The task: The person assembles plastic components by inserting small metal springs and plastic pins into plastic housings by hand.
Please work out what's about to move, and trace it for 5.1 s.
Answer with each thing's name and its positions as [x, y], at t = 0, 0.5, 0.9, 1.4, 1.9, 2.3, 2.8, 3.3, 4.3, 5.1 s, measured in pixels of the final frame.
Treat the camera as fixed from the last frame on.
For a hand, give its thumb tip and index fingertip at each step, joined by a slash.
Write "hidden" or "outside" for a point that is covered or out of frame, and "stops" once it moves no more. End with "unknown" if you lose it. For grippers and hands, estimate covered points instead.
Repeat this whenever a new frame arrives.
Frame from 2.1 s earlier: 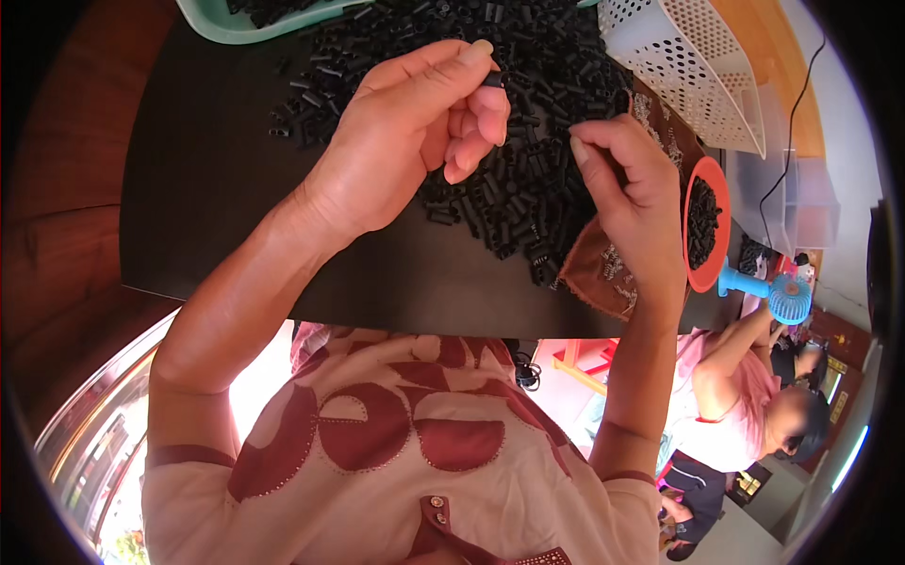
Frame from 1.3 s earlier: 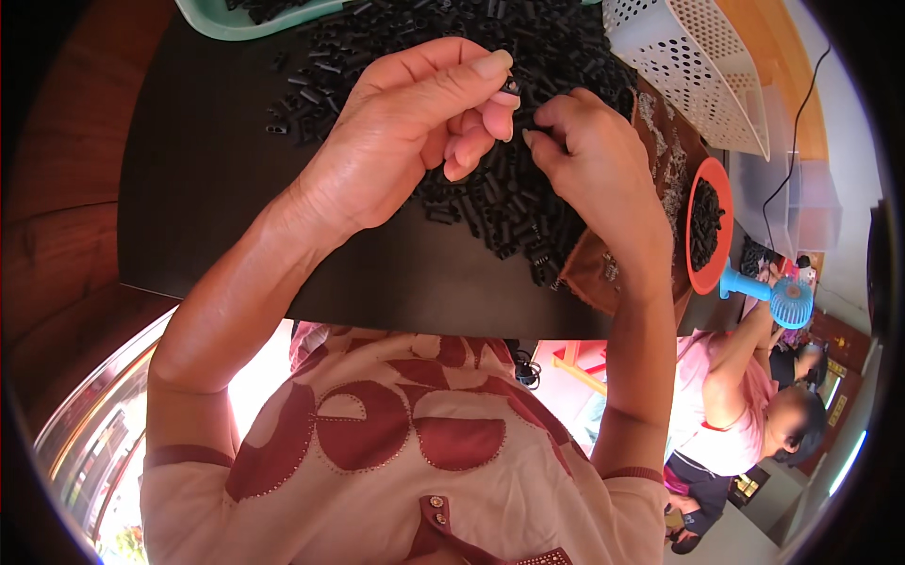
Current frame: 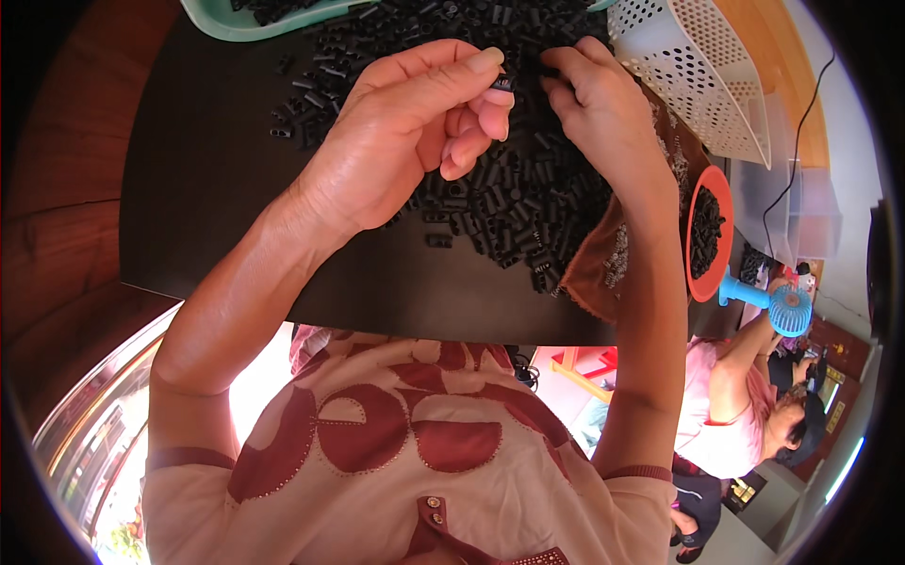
black plastic housing: [502, 83] [515, 100] [526, 123] [531, 149] [534, 163] [550, 165] [557, 167] [555, 160] [560, 181] [560, 202]
small black plastic pin: [549, 73] [563, 106] [572, 144] [568, 169] [554, 183] [563, 174] [565, 177] [562, 168] [566, 197] [561, 213]
left hand: [477, 52]/[498, 91] [491, 64]/[516, 99] [514, 84]/[530, 124] [522, 108]/[533, 149] [524, 120]/[531, 161] [548, 124]/[545, 159] [555, 122]/[547, 169] [554, 110]/[554, 162] [567, 132]/[543, 177] [574, 154]/[545, 194]
right hand: [560, 72]/[555, 58] [568, 115]/[569, 104] [567, 154]/[583, 141] [579, 173]/[590, 157] [561, 200]/[582, 187] [567, 186]/[589, 182] [564, 190]/[588, 186] [561, 180]/[584, 179] [545, 206]/[577, 196] [544, 220]/[566, 167]

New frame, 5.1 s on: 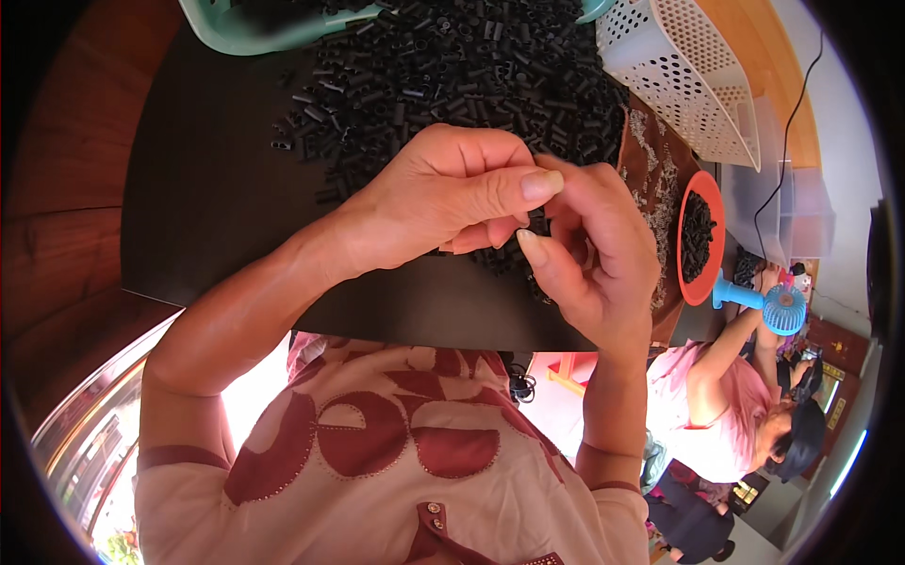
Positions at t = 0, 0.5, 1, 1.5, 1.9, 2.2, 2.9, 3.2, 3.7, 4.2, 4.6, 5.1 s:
black plastic housing: [537, 218] [533, 215] [534, 213] [527, 225] [524, 231] [533, 221] [528, 229] [528, 247] [534, 253] [545, 238] [549, 206] [545, 192]
small black plastic pin: [539, 229] [533, 230] [541, 226] [536, 238] [531, 243] [540, 233] [527, 241] [526, 255] [535, 250] [545, 246] [557, 213] [557, 205]
left hand: [550, 171]/[523, 210] [543, 169]/[521, 217] [541, 171]/[528, 211] [540, 188]/[517, 223] [537, 196]/[505, 234] [539, 184]/[512, 227] [543, 180]/[508, 235] [548, 198]/[501, 249] [550, 202]/[501, 254] [553, 190]/[535, 227] [546, 176]/[527, 211] [532, 164]/[522, 206]
right hand: [523, 235]/[544, 183] [513, 229]/[537, 179] [524, 231]/[547, 224] [521, 238]/[542, 227] [524, 244]/[540, 233] [527, 235]/[551, 205] [512, 242]/[528, 187] [500, 255]/[533, 220] [500, 250]/[538, 231] [524, 240]/[548, 184] [554, 217]/[568, 203] [566, 215]/[569, 201]

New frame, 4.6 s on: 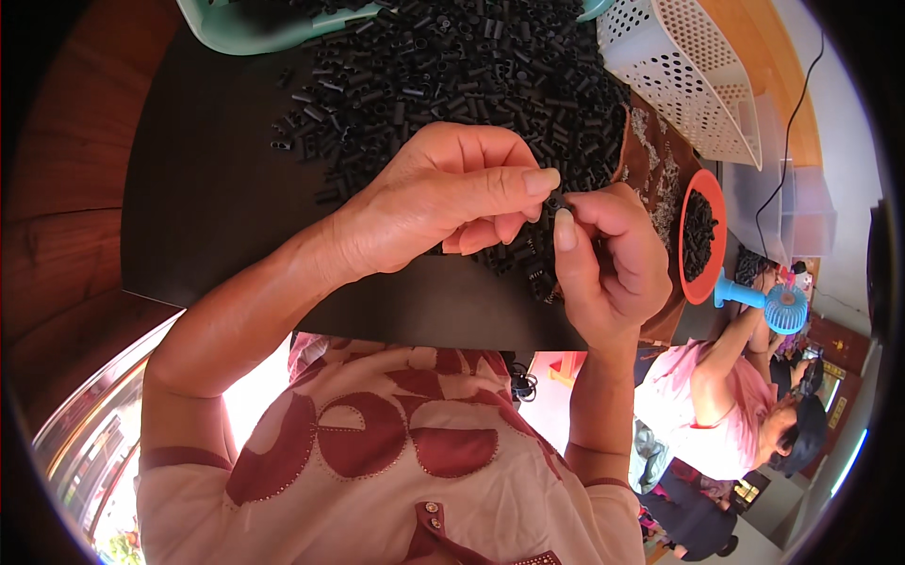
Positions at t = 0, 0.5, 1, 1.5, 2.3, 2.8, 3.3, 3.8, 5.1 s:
black plastic housing: [553, 202] [549, 188] [550, 193] [537, 207] [540, 196] [713, 235] hidden hidden hidden
small black plastic pin: [561, 209] [561, 201] [563, 200] [541, 217] [550, 201] [718, 237] hidden hidden hidden
left hand: [550, 172]/[531, 208] [536, 160]/[526, 202] [540, 160]/[527, 202] [542, 162]/[524, 204] [527, 154]/[514, 198] [539, 174]/[509, 211] [434, 56]/[444, 114] [446, 62]/[446, 116] [449, 57]/[460, 114]
right hand: [558, 214]/[572, 200] [569, 211]/[573, 198] [569, 209]/[562, 208] [551, 209]/[524, 225] [578, 181]/[541, 197] [704, 236]/[690, 248] [646, 225]/[645, 216] [561, 169]/[559, 156] [542, 124]/[546, 118]

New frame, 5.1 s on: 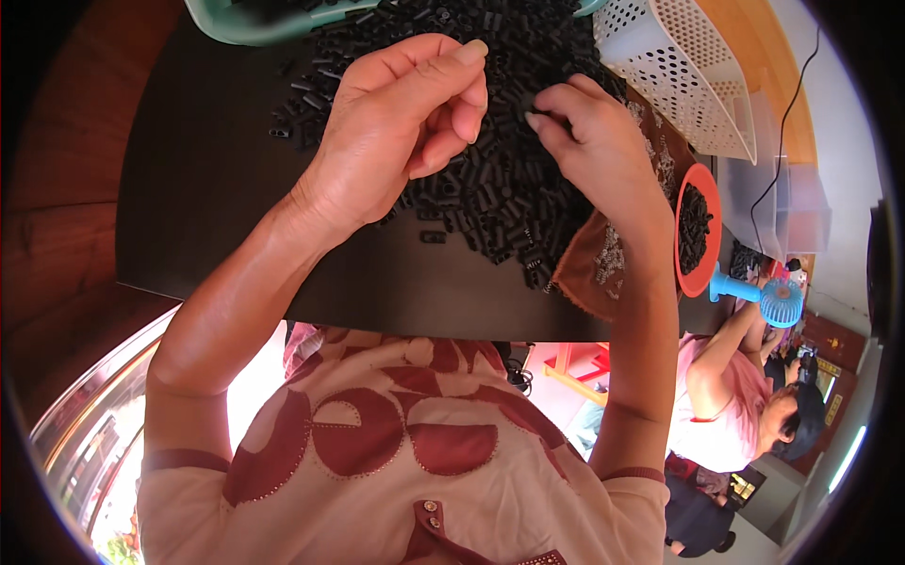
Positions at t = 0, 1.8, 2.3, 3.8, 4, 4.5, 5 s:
black plastic housing: [530, 105] [526, 102] [524, 132] [544, 148] [536, 138] [534, 131] [537, 138]
tiny metal spring: hidden hidden [652, 232] [556, 133] [545, 125] [545, 123] hidden
left hand: [469, 44]/[478, 98] [510, 61]/[514, 114] [516, 93]/[520, 137] [531, 110]/[533, 157] [528, 98]/[533, 153] [522, 96]/[527, 145] [528, 95]/[539, 146]
right hand: [547, 116]/[551, 111] [660, 238]/[660, 231] [654, 248]/[654, 238] [580, 149]/[577, 129] [568, 139]/[563, 119] [563, 137]/[560, 114] [553, 145]/[553, 124]

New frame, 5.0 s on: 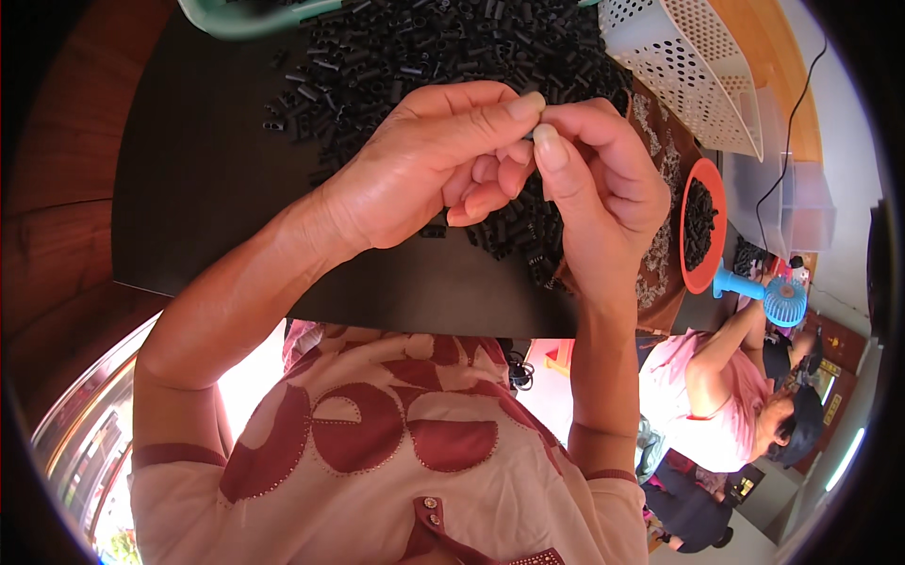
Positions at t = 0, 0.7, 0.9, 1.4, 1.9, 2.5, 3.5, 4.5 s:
black plastic housing: [530, 133] [472, 44] [463, 39] [460, 41] [458, 43] [490, 104] [526, 153] [526, 152]
small black plastic pin: hidden hidden hidden hidden [526, 84] [558, 105] [536, 160] [532, 158]
left hand: [521, 86]/[533, 140] [450, 7]/[479, 69] [443, 6]/[468, 66] unknown
right hand: [548, 140]/[548, 117] [568, 88]/[565, 79] [546, 79]/[544, 70] [556, 95]/[554, 83] [541, 84]/[534, 70] [556, 118]/[559, 104] [556, 164]/[568, 160] [556, 168]/[554, 159]

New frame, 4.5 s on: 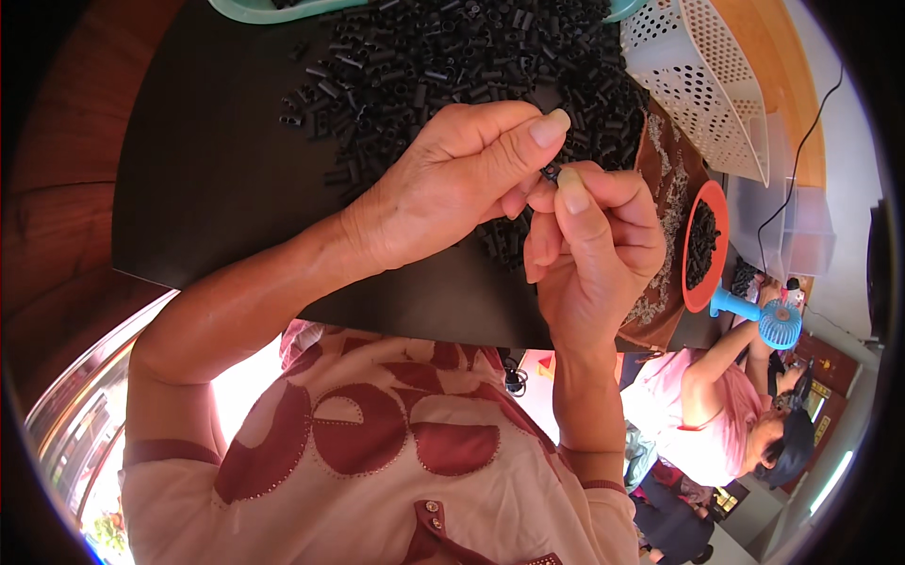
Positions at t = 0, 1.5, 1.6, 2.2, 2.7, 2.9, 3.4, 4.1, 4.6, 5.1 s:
black plastic housing: [552, 169] [549, 204] [548, 204] [548, 219] [547, 233] [550, 240] [556, 242] [713, 242] hidden hidden
small black plastic pin: [557, 177] [554, 218] [553, 220] [550, 233] [542, 245] [547, 248] [662, 246] [716, 247] hidden hidden
left hand: [558, 117]/[544, 175] [572, 157]/[536, 202] [573, 158]/[536, 203] [579, 166]/[532, 221] [584, 173]/[537, 235] [580, 184]/[542, 245] [584, 182]/[538, 245] [506, 44]/[497, 162] [488, 9]/[491, 109] [487, 10]/[492, 116]
right hand: [579, 188]/[578, 179] [553, 234]/[561, 226] [551, 235]/[561, 226] [535, 234]/[571, 157] [517, 240]/[548, 182] [511, 247]/[554, 220] [519, 234]/[564, 220] [711, 248]/[715, 245] [605, 146]/[606, 133] [574, 122]/[571, 108]

